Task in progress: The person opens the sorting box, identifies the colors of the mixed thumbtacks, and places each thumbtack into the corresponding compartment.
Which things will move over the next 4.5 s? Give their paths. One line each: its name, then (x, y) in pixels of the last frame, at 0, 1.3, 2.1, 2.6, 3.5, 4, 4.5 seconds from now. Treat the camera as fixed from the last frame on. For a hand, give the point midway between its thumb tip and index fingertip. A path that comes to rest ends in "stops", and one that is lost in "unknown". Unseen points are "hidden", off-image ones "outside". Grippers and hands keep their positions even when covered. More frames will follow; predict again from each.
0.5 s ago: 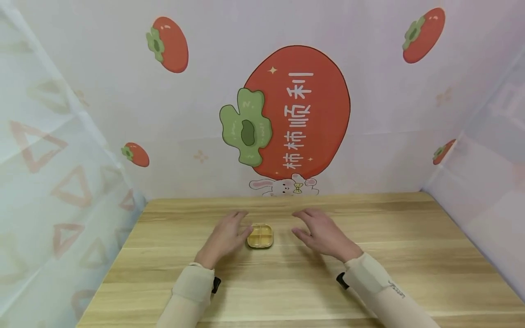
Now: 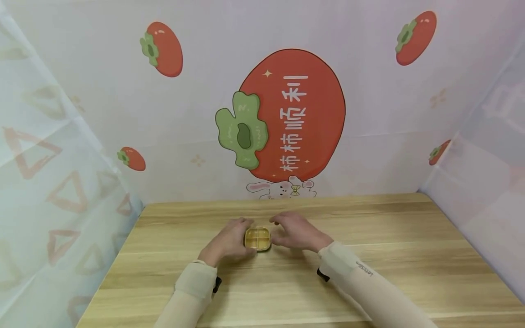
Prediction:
yellow four-compartment sorting box with clear hinged lid: (258, 239) (268, 245) stops
left hand: (251, 237) (259, 251) (259, 252) (258, 254) (258, 254) (259, 250) (262, 248)
right hand: (267, 232) (267, 249) (271, 248) (271, 245) (269, 227) (272, 227) (288, 229)

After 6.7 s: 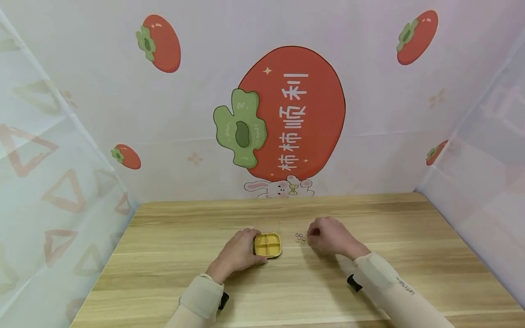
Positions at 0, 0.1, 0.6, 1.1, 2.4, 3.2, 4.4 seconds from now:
pale yellow thumbtack: (309, 237) (309, 236) (302, 236) (299, 235) (277, 244) (274, 248) (275, 249)
right hand: (306, 240) (305, 239) (299, 238) (297, 237) (273, 248) (270, 249) (286, 242)

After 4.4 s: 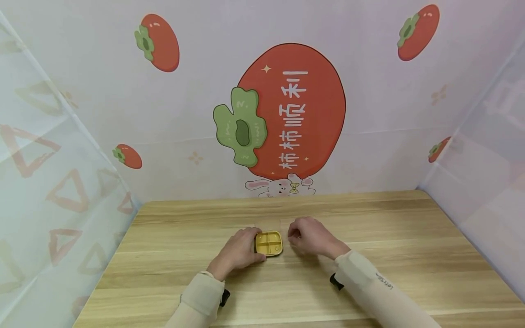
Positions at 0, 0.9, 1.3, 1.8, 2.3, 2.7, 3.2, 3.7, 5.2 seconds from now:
pale yellow thumbtack: hidden (304, 237) (305, 237) (305, 237) (303, 235) (296, 237) (292, 234) (287, 237) (277, 245)
right hand: (286, 240) (302, 237) (301, 241) (304, 242) (300, 240) (293, 240) (290, 236) (283, 239) (274, 249)

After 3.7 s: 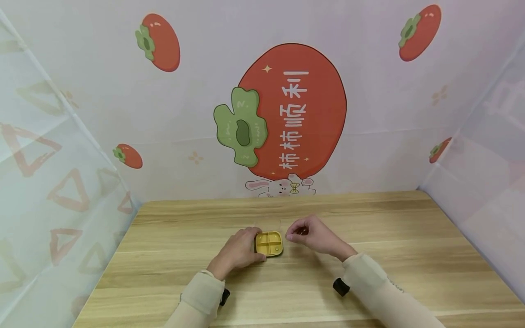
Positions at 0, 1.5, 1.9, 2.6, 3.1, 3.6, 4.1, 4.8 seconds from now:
pale yellow thumbtack: (287, 237) (277, 245) stops
right hand: (283, 240) (274, 249) (273, 249) (273, 251) (272, 250) (289, 241) (315, 235) (321, 231)

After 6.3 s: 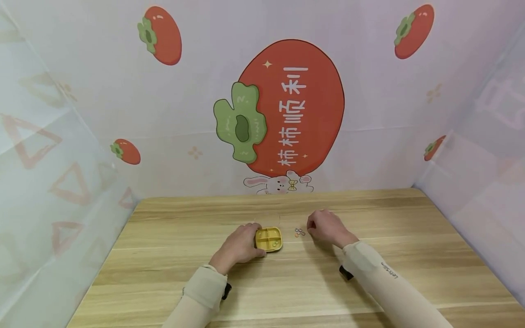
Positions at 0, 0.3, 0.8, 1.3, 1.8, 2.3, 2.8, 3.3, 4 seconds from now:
orange thumbtack: (308, 229) (308, 228) (301, 223) (296, 224) (295, 223) (285, 229) (280, 230) (276, 231) (275, 233)
right hand: (308, 231) (308, 230) (299, 225) (293, 227) (291, 225) (283, 231) (277, 234) (272, 234) (272, 234)

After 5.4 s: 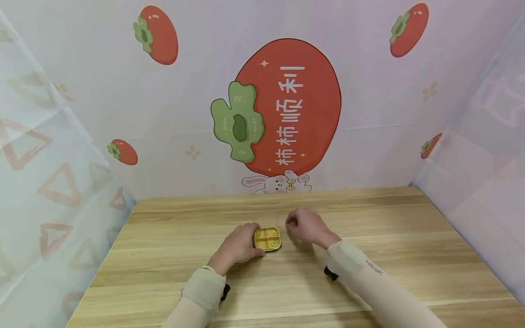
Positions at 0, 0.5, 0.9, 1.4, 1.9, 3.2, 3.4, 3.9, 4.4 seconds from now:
dark thumbtack: hidden (299, 229) (299, 229) (300, 229) (298, 228) (289, 218) (288, 218) (277, 227) (266, 238)
right hand: (285, 228) (301, 227) (299, 232) (299, 233) (297, 231) (285, 221) (285, 222) (273, 230) (263, 241)

